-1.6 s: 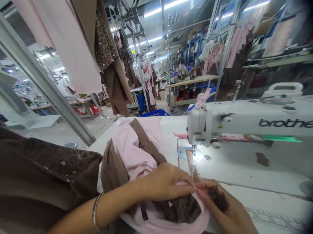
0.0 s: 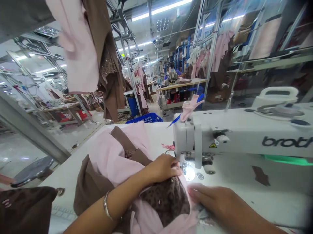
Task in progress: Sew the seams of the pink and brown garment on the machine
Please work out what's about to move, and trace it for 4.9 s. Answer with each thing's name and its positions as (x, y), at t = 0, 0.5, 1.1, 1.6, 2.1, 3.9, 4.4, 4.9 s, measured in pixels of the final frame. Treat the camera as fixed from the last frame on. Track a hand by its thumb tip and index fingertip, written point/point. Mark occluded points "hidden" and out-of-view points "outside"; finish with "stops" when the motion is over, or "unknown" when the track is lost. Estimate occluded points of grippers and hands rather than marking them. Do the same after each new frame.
pink and brown garment: (132, 172) (134, 164) (133, 164) (131, 163) (130, 169) (128, 205) (117, 209) (60, 150)
dark thread snips: (203, 213) (195, 196) (196, 196) (194, 195) (193, 194) hidden outside (84, 85)
left hand: (180, 173)/(178, 175) (181, 164)/(185, 161) (176, 160)/(183, 161) (174, 158)/(180, 158) (177, 166)/(175, 167) outside outside outside
right hand: (202, 197)/(188, 195) (203, 192)/(185, 184) (205, 190)/(184, 182) (203, 188)/(184, 181) (201, 192)/(186, 188) outside outside (77, 98)/(86, 97)

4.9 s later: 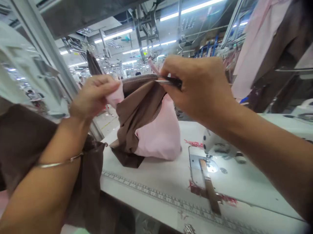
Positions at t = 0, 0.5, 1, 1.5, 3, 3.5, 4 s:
pink and brown garment: (147, 120) (167, 166) (172, 176) (169, 180) (167, 149) (164, 150) (163, 148)
dark thread snips: (171, 82) (233, 200) (232, 194) (225, 193) (221, 183) (220, 182) hidden
left hand: (119, 87)/(120, 103) (221, 187)/(225, 184) (222, 188)/(203, 181) (217, 197)/(209, 194) unknown
right hand: (166, 89)/(165, 89) (214, 189)/(213, 193) (216, 184)/(222, 204) (211, 182)/(215, 204) (228, 175)/(211, 168) (227, 174)/(211, 169) (230, 177)/(210, 169)

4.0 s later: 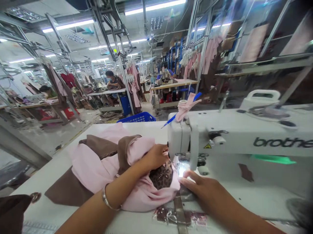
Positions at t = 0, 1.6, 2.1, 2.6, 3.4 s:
pink and brown garment: (125, 166) outside (106, 224) outside outside
left hand: (169, 157)/(175, 157) outside outside outside outside
right hand: (198, 187)/(178, 181) outside unknown

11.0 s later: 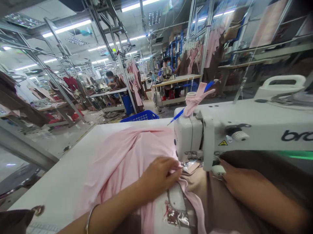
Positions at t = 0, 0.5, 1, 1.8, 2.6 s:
pink and brown garment: (159, 159) (154, 159) (153, 167) (150, 161) (153, 166)
dark thread snips: hidden (214, 215) (211, 205) (206, 190) (215, 200)
left hand: (174, 167)/(176, 163) (179, 171)/(177, 175) (194, 188)/(187, 182) (190, 180)/(180, 160) (186, 179)/(186, 182)
right hand: (230, 173)/(212, 162) (230, 203)/(201, 182) unknown

